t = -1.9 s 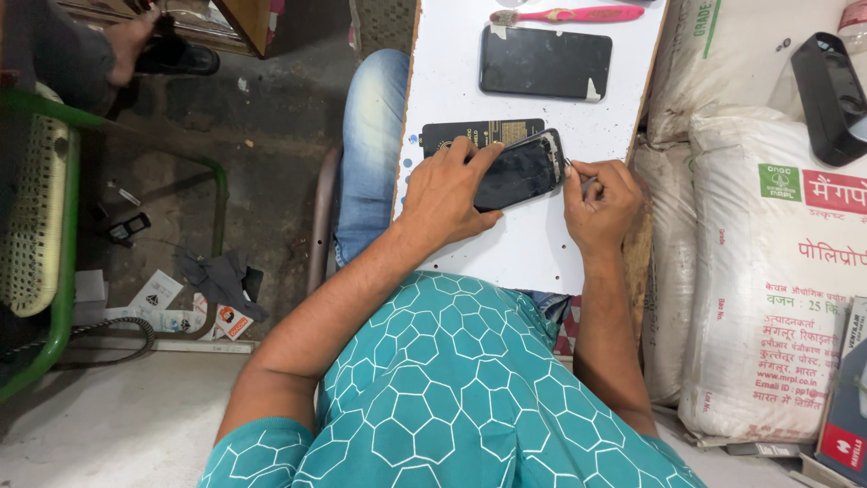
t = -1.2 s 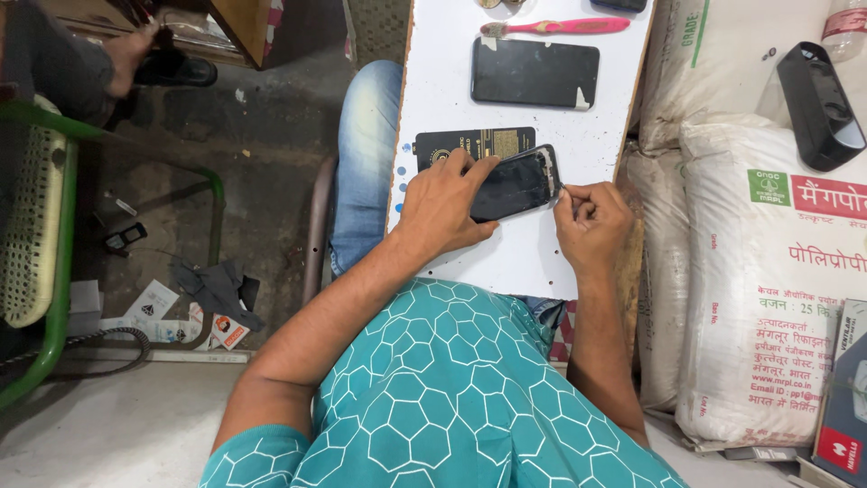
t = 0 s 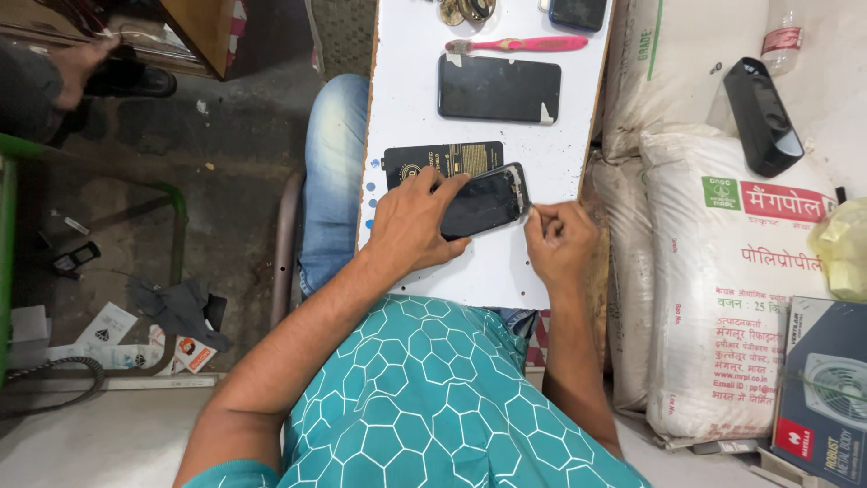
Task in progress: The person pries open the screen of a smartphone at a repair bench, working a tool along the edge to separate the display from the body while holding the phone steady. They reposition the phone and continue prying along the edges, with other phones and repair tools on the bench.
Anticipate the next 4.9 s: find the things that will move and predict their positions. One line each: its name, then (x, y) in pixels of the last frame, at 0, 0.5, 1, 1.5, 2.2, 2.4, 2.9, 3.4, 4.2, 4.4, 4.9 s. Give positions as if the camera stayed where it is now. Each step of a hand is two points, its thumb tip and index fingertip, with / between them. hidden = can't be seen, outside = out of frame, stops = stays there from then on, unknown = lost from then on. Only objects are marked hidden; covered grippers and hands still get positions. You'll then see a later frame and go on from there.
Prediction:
thin metal pry tool: (536, 213) (544, 197) (540, 193) (529, 159) (526, 163) (531, 174) (538, 202) (533, 189) (536, 188) (535, 194) (545, 175)
right hand: (532, 208)/(538, 206) (538, 197)/(542, 196) (539, 194)/(538, 189) (529, 162)/(529, 156) (525, 164)/(523, 157) (527, 174)/(525, 167) (533, 201)/(532, 193) (535, 190)/(534, 184) (538, 189)/(535, 186) (540, 192)/(534, 189) (552, 174)/(546, 167)

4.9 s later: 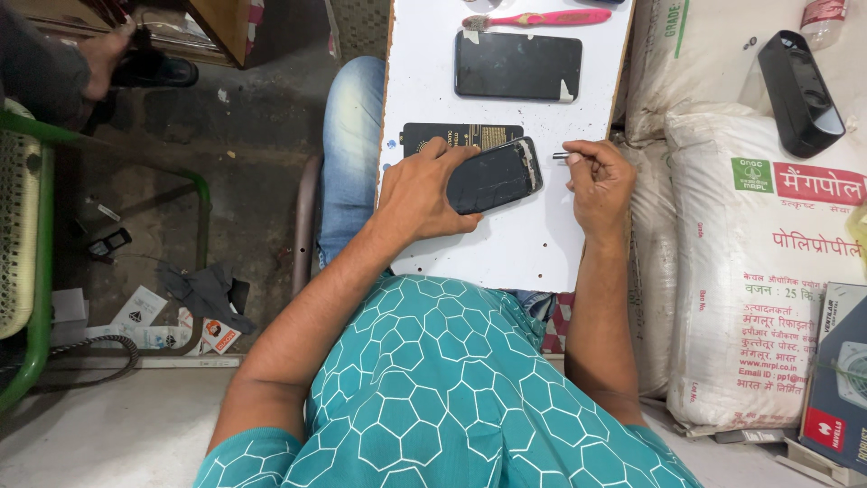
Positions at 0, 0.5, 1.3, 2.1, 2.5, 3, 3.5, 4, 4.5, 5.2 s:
thin metal pry tool: (565, 156) (563, 153) (557, 159) (543, 138) (534, 138) stops
right hand: (572, 155)/(566, 147) (569, 156)/(565, 145) (557, 158)/(566, 144) (545, 133)/(542, 127) (536, 136)/(537, 131) stops

